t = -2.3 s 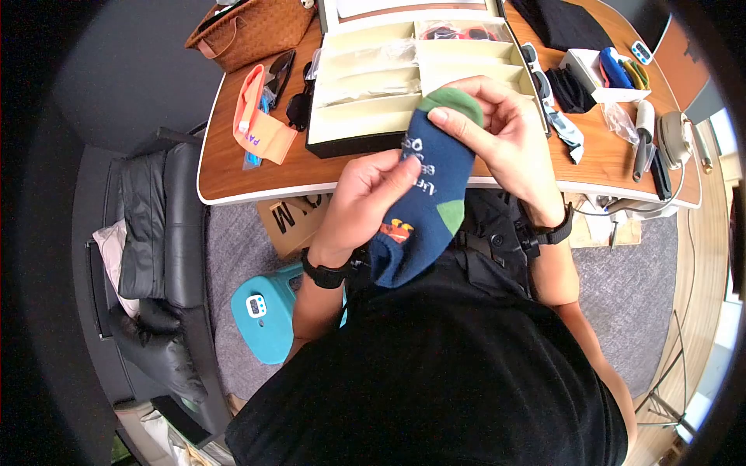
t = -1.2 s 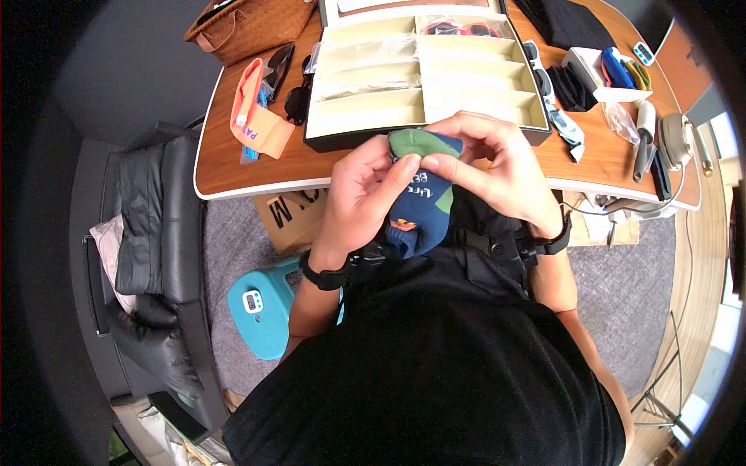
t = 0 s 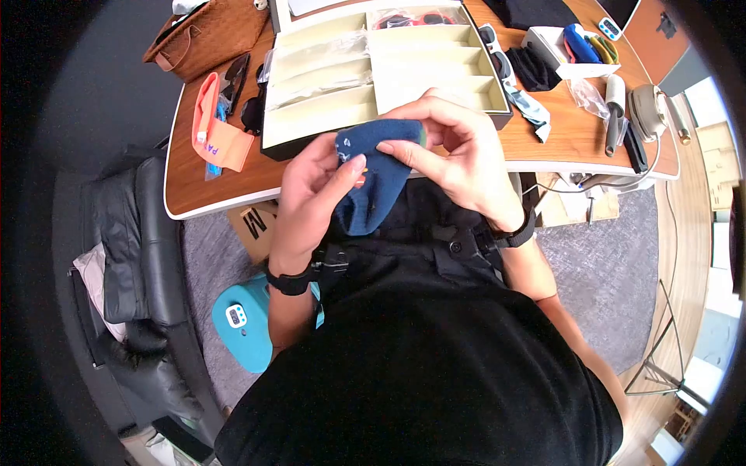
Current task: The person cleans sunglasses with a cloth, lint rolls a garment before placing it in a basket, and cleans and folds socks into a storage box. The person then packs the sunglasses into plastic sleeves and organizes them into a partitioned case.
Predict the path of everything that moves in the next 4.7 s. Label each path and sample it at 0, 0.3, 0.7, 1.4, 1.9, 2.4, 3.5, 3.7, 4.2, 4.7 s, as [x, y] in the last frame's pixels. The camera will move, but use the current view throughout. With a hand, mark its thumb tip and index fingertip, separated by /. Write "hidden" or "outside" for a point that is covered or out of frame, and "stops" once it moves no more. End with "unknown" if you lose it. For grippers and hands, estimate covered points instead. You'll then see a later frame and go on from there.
navy sock with green toe and heel: [375, 169] [358, 172] [365, 166] [374, 165] [382, 176] [366, 158] [343, 141] [340, 145] [351, 139] [444, 149]
left hand: [358, 160]/[360, 139] [343, 165]/[362, 152] [349, 173]/[359, 131] [341, 164]/[331, 135] [338, 186]/[340, 162] [341, 186]/[334, 115] [355, 155]/[373, 136] [355, 152]/[367, 127] [343, 145]/[362, 110] [381, 184]/[388, 157]
right hand: [390, 149]/[386, 125] [400, 163]/[369, 151] [405, 177]/[377, 167] [391, 181]/[388, 149] [408, 181]/[400, 149] [395, 149]/[390, 122] [382, 166]/[356, 117] [380, 164]/[367, 113] [378, 187]/[373, 162] [449, 155]/[443, 114]

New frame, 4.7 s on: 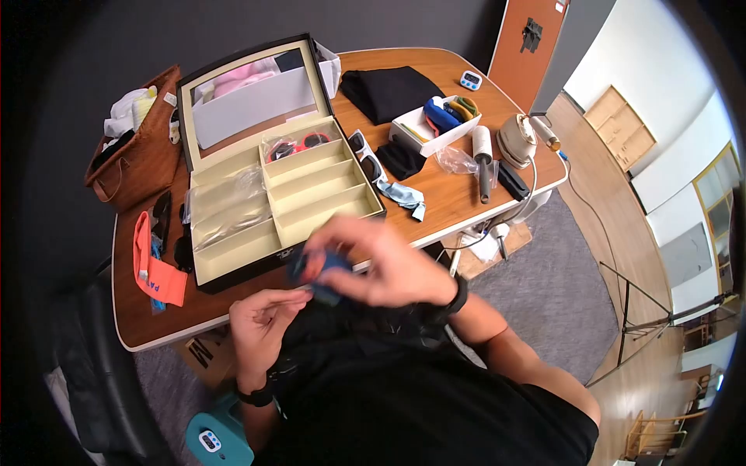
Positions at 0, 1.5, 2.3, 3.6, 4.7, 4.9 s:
navy sock with green toe and heel: [319, 271] [422, 131] stops
long blue sock with orange stripes: [441, 115] [441, 114] [302, 220] [267, 274] [285, 292] [287, 287]
left hand: [294, 302]/[294, 279] [286, 305]/[293, 292] [284, 298]/[272, 248] [204, 289]/[237, 261] [275, 295]/[288, 280] [277, 305]/[295, 293]
right hand: [331, 270]/[319, 242] [444, 108]/[448, 103] [325, 219]/[324, 199] [301, 236]/[295, 226] [285, 236]/[288, 224] [279, 241]/[281, 229]

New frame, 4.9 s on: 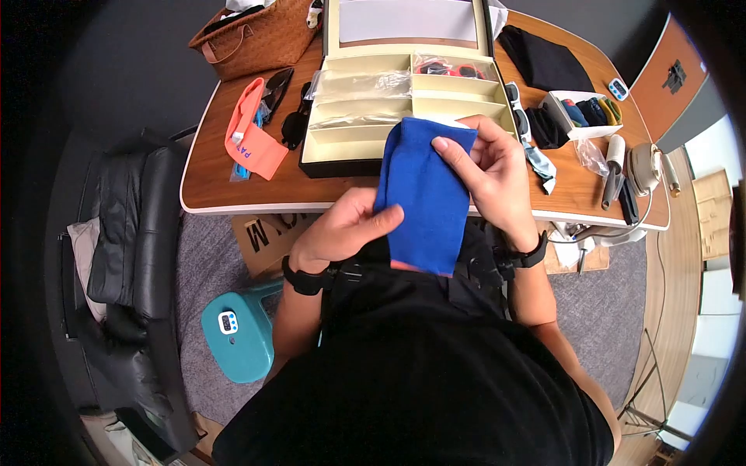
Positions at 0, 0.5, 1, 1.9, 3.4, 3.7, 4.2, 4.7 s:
long blue sock with orange stripes: [424, 195] [406, 191] [403, 217] [394, 193] [376, 210] [333, 143] outside [391, 105]
left hand: [402, 209]/[420, 206] [364, 157]/[402, 153] [322, 149]/[344, 132] [265, 151]/[279, 130] [386, 218]/[397, 207] [315, 159]/[306, 107] unknown
right hand: [437, 144]/[439, 135] [417, 158]/[426, 129] [501, 146]/[514, 128] [498, 211]/[503, 189] [418, 217]/[404, 191] [392, 119]/[362, 83] unknown

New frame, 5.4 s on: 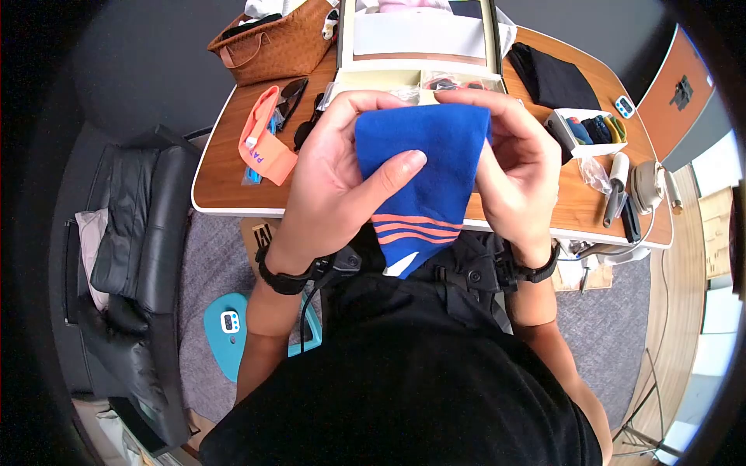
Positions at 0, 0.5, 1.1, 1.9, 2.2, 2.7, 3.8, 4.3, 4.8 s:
long blue sock with orange stripes: [422, 181] [390, 187] [407, 170] [403, 190] [408, 161] [401, 157] [386, 167] [413, 176] [398, 161]
left hand: [418, 160]/[400, 103] [382, 128]/[378, 93] [406, 142]/[394, 102] [398, 159]/[392, 116] [414, 171]/[394, 128] [421, 158]/[382, 103] [369, 134]/[349, 98] [413, 179]/[400, 141] [402, 158]/[362, 108]
right hand: [463, 128]/[449, 93] [445, 167]/[418, 127] [466, 135]/[442, 98] [446, 171]/[428, 133] [445, 158]/[439, 127] [430, 188]/[464, 77] [449, 163]/[430, 121] [440, 170]/[433, 141] [402, 183]/[437, 99]

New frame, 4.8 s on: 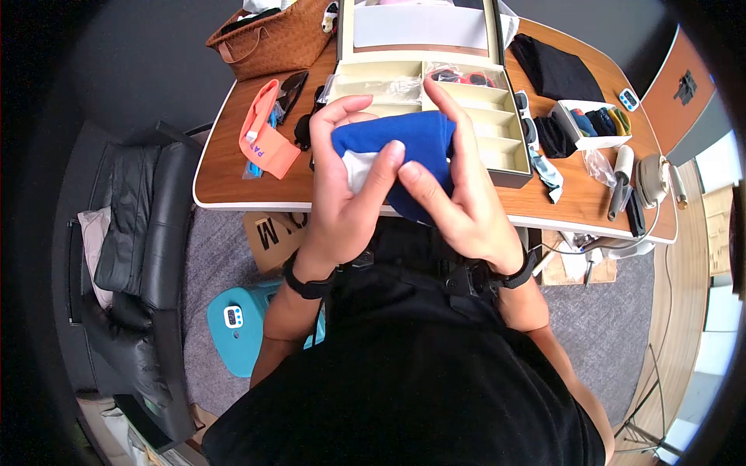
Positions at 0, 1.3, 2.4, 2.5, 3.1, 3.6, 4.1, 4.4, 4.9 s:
long blue sock with orange stripes: [399, 151] [412, 163] [417, 170] [417, 168] [426, 184] [637, 108] [601, 109] [598, 108] [591, 115]
left hand: [402, 148]/[361, 98] [407, 187]/[385, 121] [414, 178]/[396, 143] [410, 173]/[393, 142] [413, 185]/[402, 149] [385, 195]/[392, 169] [386, 198]/[392, 177] stops
right hand: [402, 174]/[438, 88] [425, 168]/[424, 133] [413, 190]/[420, 148] [411, 191]/[419, 149] [439, 200]/[440, 161] [628, 118]/[636, 114] [594, 118]/[604, 122] [593, 113]/[602, 122] [590, 123]/[595, 120]

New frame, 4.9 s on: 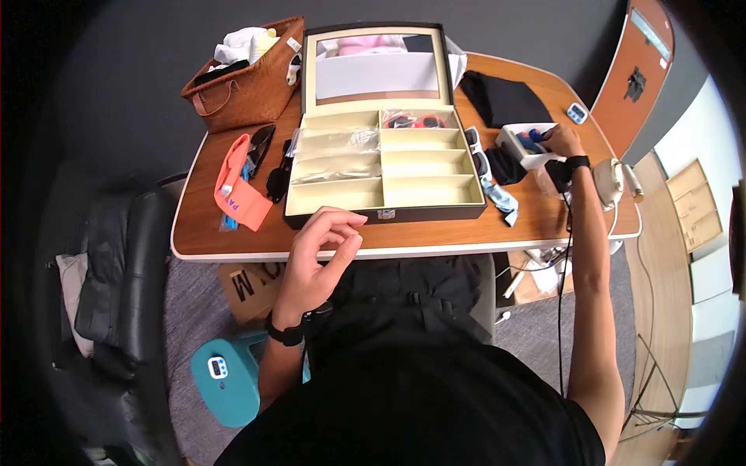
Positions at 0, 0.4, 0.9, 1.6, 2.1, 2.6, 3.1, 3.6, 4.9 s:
red sunglasses in clear plastic sleeve: [415, 122] [415, 122] [416, 122] [292, 206] [311, 212] [312, 212] [323, 201] [337, 200] [374, 203]
left hand: [355, 238]/[360, 223] [348, 228]/[343, 208] [351, 230]/[345, 208] [307, 204]/[331, 174] [335, 212]/[350, 194] [332, 211]/[349, 190] [276, 200]/[318, 173] [275, 199]/[288, 190] [291, 215]/[294, 207]
right hand: [540, 144]/[545, 140] [539, 123]/[541, 123] [437, 117]/[450, 114] [358, 218]/[372, 214] [377, 221]/[378, 204] [367, 221]/[370, 199] [380, 212]/[380, 189] [380, 215]/[381, 184] [418, 198]/[414, 199]

